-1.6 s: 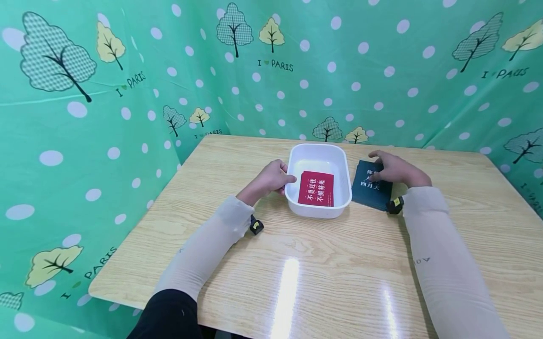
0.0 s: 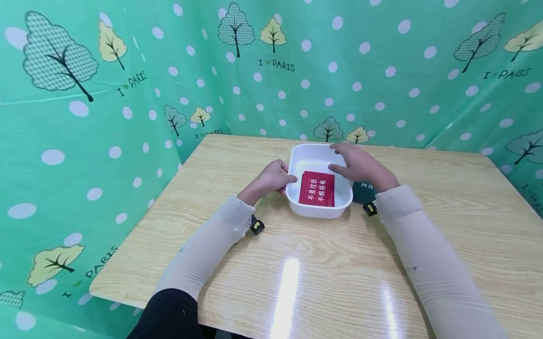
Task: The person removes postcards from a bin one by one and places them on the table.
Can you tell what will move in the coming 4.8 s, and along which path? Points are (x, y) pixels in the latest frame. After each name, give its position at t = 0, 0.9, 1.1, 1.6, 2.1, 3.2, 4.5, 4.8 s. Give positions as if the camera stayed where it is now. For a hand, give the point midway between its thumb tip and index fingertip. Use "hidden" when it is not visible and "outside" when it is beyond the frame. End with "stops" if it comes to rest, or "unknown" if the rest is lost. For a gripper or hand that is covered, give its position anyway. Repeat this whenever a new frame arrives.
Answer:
red postcard with large white characters: (317, 189) (317, 189) (316, 189) (318, 187) (318, 182) (323, 173) (375, 150) (381, 157)
right hand: (328, 158) (311, 181) (312, 183) (313, 181) (313, 176) (325, 150) (386, 123) (392, 130)

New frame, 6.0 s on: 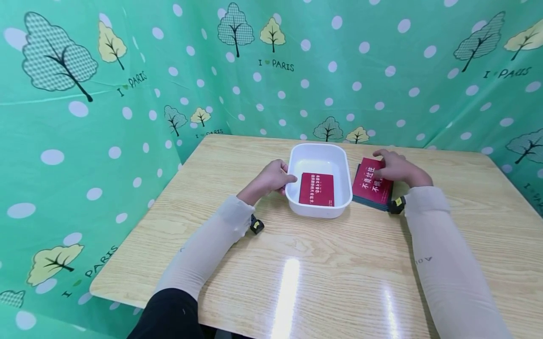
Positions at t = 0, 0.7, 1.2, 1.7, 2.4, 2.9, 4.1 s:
right hand: (372, 165) (370, 169) (362, 158) (346, 152) (318, 167) (316, 179) (316, 182)

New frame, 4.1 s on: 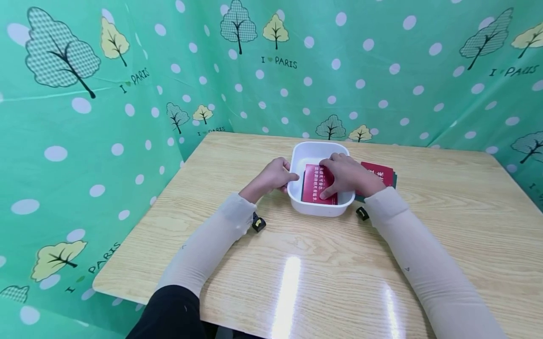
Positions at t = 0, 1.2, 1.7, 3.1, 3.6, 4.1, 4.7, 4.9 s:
red postcard with small white text: (320, 185) (322, 174) (332, 156) (383, 150) (380, 166) (376, 176) (376, 181) (375, 183)
right hand: (318, 181) (325, 150) (339, 134) (398, 123) (389, 139) (378, 154) (373, 167) (372, 169)

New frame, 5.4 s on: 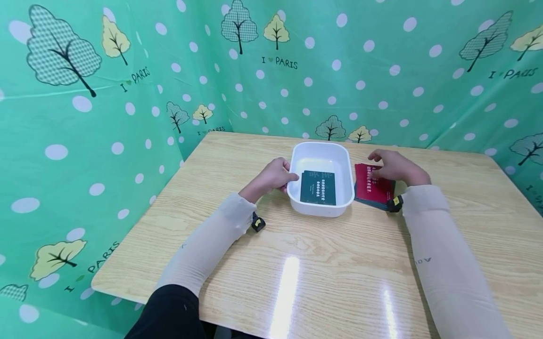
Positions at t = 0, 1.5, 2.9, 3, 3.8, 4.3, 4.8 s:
dark green postcard with white text: (319, 187) (319, 187) (322, 186) (322, 185) (324, 179) (333, 164) (356, 148)
right hand: (368, 167) (319, 171) (318, 182) (319, 182) (323, 160) (337, 140) (368, 120)

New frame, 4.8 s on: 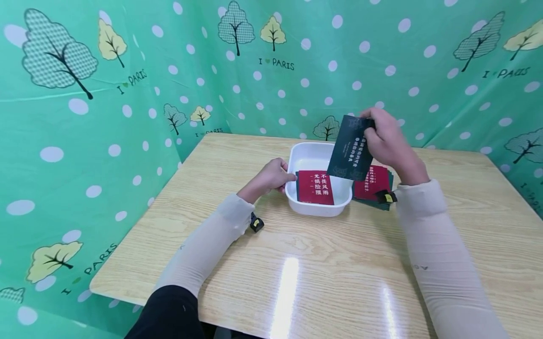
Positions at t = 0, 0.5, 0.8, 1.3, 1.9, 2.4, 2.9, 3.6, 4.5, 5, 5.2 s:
dark green postcard with white text: (352, 148) (375, 149) (380, 156) (377, 168) (372, 178) (371, 181) (359, 185) stops
right hand: (364, 120) (390, 120) (392, 129) (384, 141) (369, 158) (367, 167) (361, 160) (323, 157) (316, 180) stops

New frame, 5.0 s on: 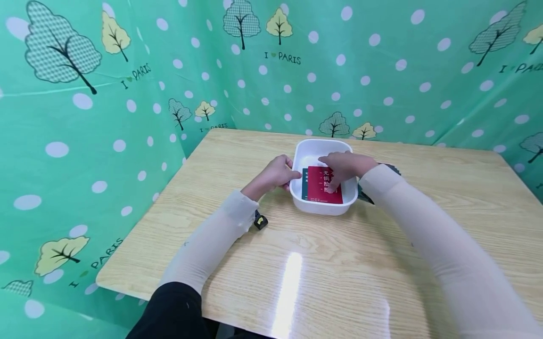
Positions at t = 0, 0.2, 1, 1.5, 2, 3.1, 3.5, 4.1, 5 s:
red postcard with bold white characters: (325, 185) (325, 182) (334, 162) (367, 141) (382, 151) (380, 180) (380, 182) (389, 174) (389, 174)
right hand: (321, 176) (322, 177) (335, 144) (367, 117) (378, 130) (375, 168) (376, 167) (354, 144) (316, 172)

